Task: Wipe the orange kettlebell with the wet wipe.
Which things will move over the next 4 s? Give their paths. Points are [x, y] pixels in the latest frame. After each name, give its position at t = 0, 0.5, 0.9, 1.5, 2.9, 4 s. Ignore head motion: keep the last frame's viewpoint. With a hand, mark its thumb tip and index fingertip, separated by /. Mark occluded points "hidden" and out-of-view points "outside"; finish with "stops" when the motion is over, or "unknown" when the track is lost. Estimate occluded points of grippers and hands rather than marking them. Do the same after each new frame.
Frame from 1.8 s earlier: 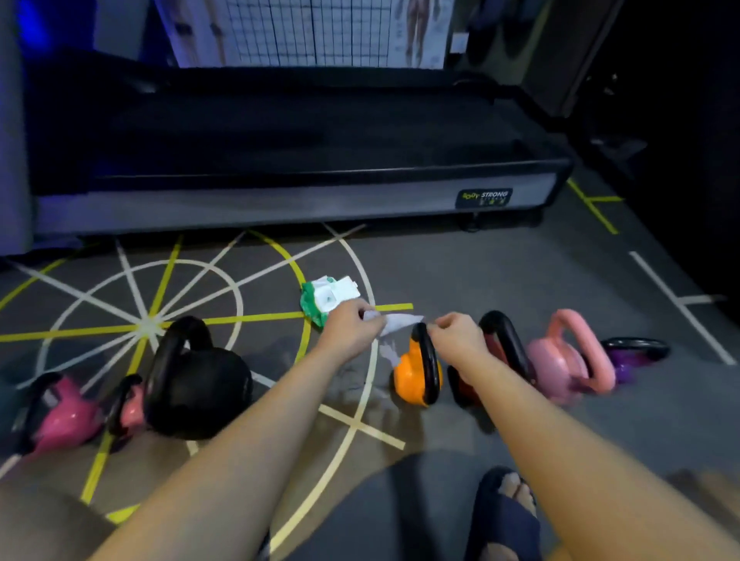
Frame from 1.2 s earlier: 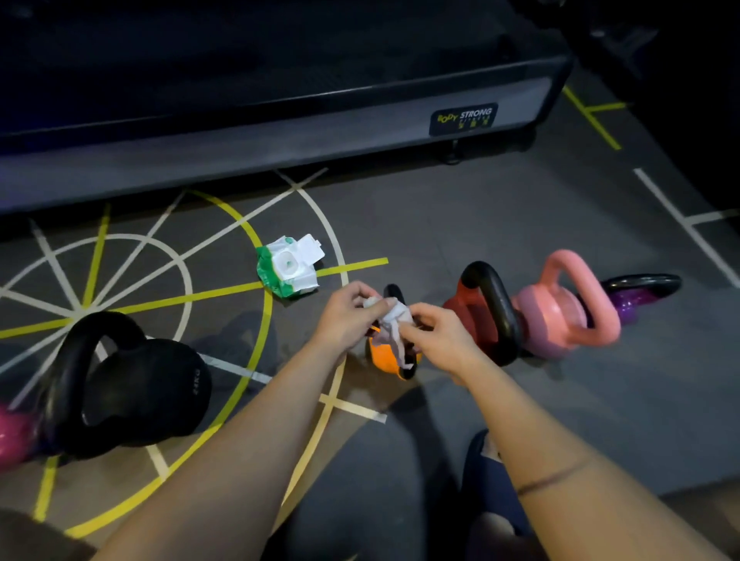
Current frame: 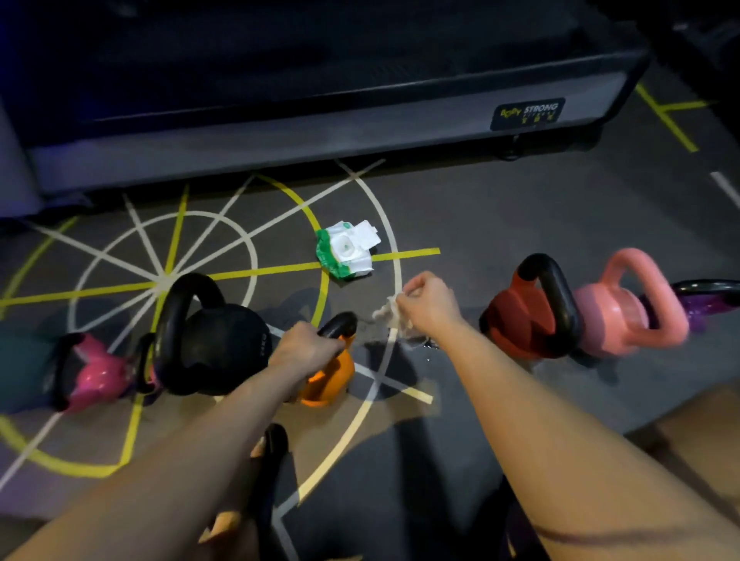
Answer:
orange kettlebell with black handle: [328, 374] [339, 371] [353, 375] stops
white wet wipe: [395, 318] [386, 333] [405, 340] [392, 374] [382, 354] [398, 359]
left hand: [340, 346]/[326, 355] [347, 367]/[325, 371] [354, 370]/[343, 367] [348, 330]/[345, 346] [339, 336]/[340, 352] [341, 334]/[340, 351]
right hand: [404, 295]/[405, 291] [400, 327]/[389, 325] [427, 339]/[413, 327] [398, 370]/[393, 364] [392, 352]/[391, 337] [403, 360]/[402, 350]

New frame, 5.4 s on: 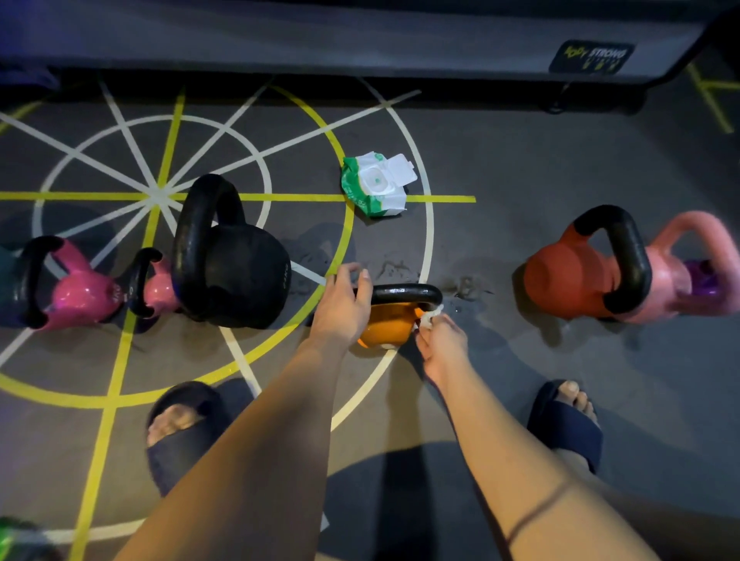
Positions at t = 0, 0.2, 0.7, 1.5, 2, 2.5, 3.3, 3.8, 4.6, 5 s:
orange kettlebell with black handle: [390, 318] [390, 316] [381, 318] [372, 322] [368, 322] [379, 317] [381, 316] [379, 317] [370, 322] [372, 318]
white wet wipe: [430, 317] [440, 293] [409, 276] [386, 271] [372, 269] [418, 279] [405, 275] [434, 283] [373, 271] [406, 286]
left hand: [363, 269]/[357, 264] [364, 270]/[358, 261] [354, 274]/[358, 279] [351, 268]/[338, 262] [349, 268]/[342, 260] [348, 268]/[342, 258] [349, 268]/[343, 258] [347, 269]/[340, 258] [346, 268]/[343, 260] [331, 284]/[349, 291]
right hand: [431, 316]/[434, 310] [456, 301]/[441, 293] [410, 290]/[406, 272] [393, 298]/[388, 270] [387, 308]/[376, 268] [430, 299]/[420, 268] [425, 294]/[412, 267] [454, 304]/[435, 274] [387, 304]/[369, 273] [422, 307]/[407, 273]

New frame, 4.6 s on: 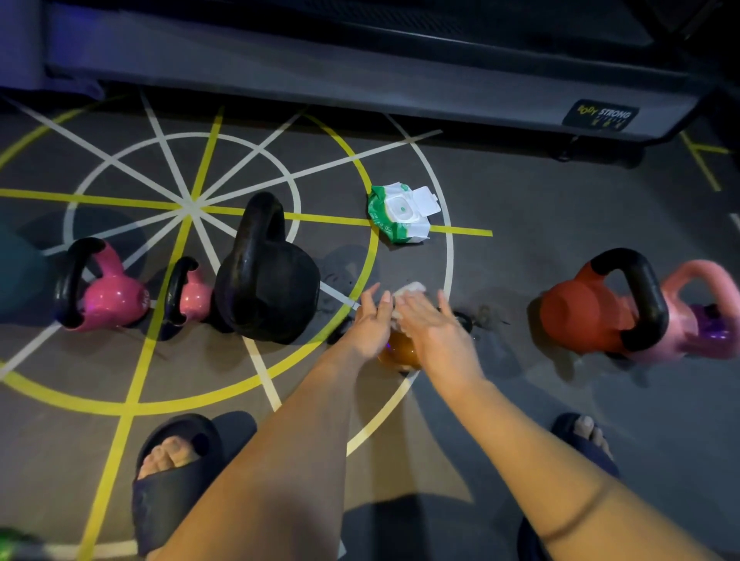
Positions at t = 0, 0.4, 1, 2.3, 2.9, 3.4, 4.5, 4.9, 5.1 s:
white wet wipe: [408, 295] [439, 312] [393, 308] [378, 310] [399, 303] [358, 306] [357, 312] stops
left hand: [383, 290]/[376, 283] [366, 305]/[381, 313] [388, 323]/[385, 291] [367, 332]/[366, 314] [382, 331]/[381, 292] [361, 336]/[356, 305] [371, 342]/[361, 316] [370, 342]/[365, 314] [366, 347]/[371, 336]
right hand: [420, 328]/[404, 297] [453, 333]/[442, 300] [401, 328]/[409, 265] [426, 317]/[420, 298] [425, 319]/[419, 304] [425, 317]/[418, 301] [426, 325]/[417, 311] stops

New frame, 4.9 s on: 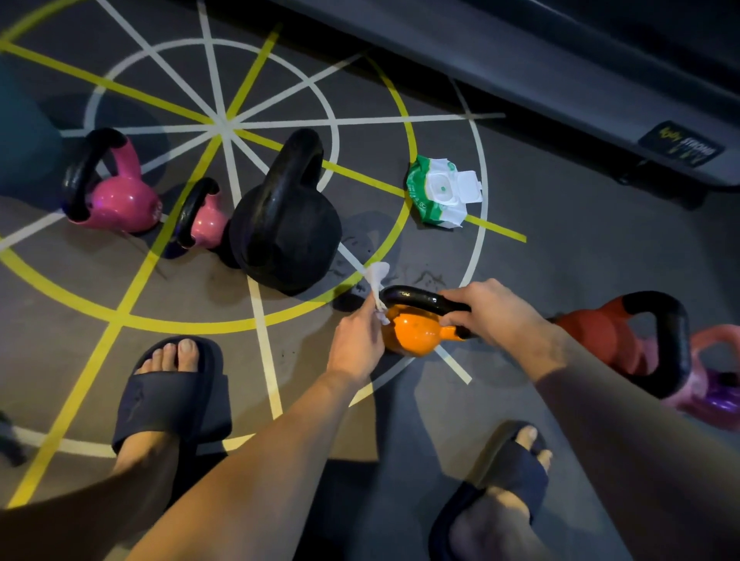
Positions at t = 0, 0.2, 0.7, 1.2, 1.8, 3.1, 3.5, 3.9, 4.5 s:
orange kettlebell with black handle: [416, 324] [414, 326] [417, 326] [413, 325] [414, 325] [439, 341] [427, 328] [421, 317] [422, 319]
white wet wipe: [377, 282] [374, 287] [388, 272] [369, 300] [374, 280] [470, 309] [483, 324] [474, 339] [477, 324]
left hand: [377, 318]/[380, 288] [371, 321]/[379, 312] [379, 318]/[386, 286] [371, 322]/[374, 324] [370, 311]/[376, 293] [452, 323]/[463, 281] [426, 316]/[406, 283] [407, 273]/[429, 265] [456, 253]/[408, 244]
right hand: [442, 318]/[434, 298] [442, 316]/[436, 300] [441, 313]/[435, 291] [441, 313]/[434, 291] [441, 311]/[435, 292] [465, 321]/[470, 285] [469, 331]/[477, 338] [458, 343]/[472, 366] [469, 321]/[463, 326]

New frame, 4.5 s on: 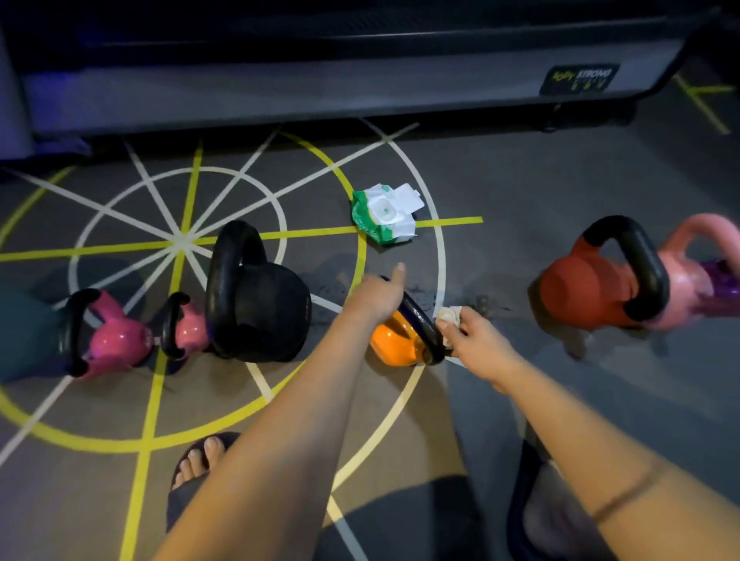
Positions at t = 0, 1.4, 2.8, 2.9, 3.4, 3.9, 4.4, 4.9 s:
orange kettlebell with black handle: [401, 333] [373, 313] [387, 321] [387, 321] [388, 322] [385, 324] [388, 324] [381, 325]
white wet wipe: [447, 318] [390, 331] [410, 337] [412, 338] [422, 346] [413, 336] [417, 347] [383, 320]
left hand: [401, 264]/[363, 273] [363, 269]/[354, 256] [406, 268]/[395, 248] [404, 268]/[394, 249] [402, 266]/[395, 253] [397, 265]/[392, 255] [402, 264]/[398, 256] [392, 259]/[399, 247]
right hand: [438, 319]/[437, 324] [393, 334]/[385, 338] [414, 340]/[397, 339] [410, 341]/[394, 336] [416, 351]/[395, 339] [423, 341]/[396, 331] [420, 352]/[394, 345] [418, 330]/[416, 316]

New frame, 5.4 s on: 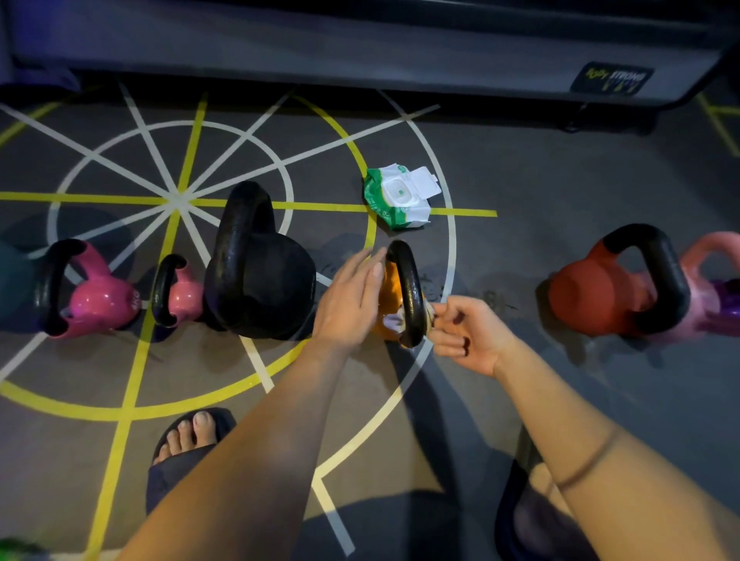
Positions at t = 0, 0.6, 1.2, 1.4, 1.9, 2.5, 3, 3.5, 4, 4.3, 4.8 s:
orange kettlebell with black handle: [397, 298] [393, 294] [400, 307] [400, 307] [411, 305] [427, 300] [424, 305] [427, 305] [427, 300] [426, 310] [426, 310]
white wet wipe: [395, 320] [396, 289] [409, 277] [411, 283] [418, 303] [418, 310] [457, 290] [458, 289] [436, 293] [452, 290] [442, 295]
left hand: [375, 264]/[383, 248] [431, 344]/[409, 323] [381, 328]/[381, 308] [382, 321]/[383, 300] [410, 241]/[400, 233] [419, 253]/[409, 227] [422, 262]/[417, 231] [425, 257]/[418, 220] [418, 262]/[416, 222] [418, 262]/[418, 223] [424, 267]/[418, 223]
right hand: [437, 325]/[434, 317] [402, 272]/[411, 282] [419, 272]/[422, 285] [419, 284]/[427, 292] [421, 321]/[431, 313] [412, 337]/[421, 320] [452, 311]/[462, 297] [452, 311]/[462, 297] [422, 316]/[443, 310] [457, 294]/[452, 289] [461, 312]/[444, 297]

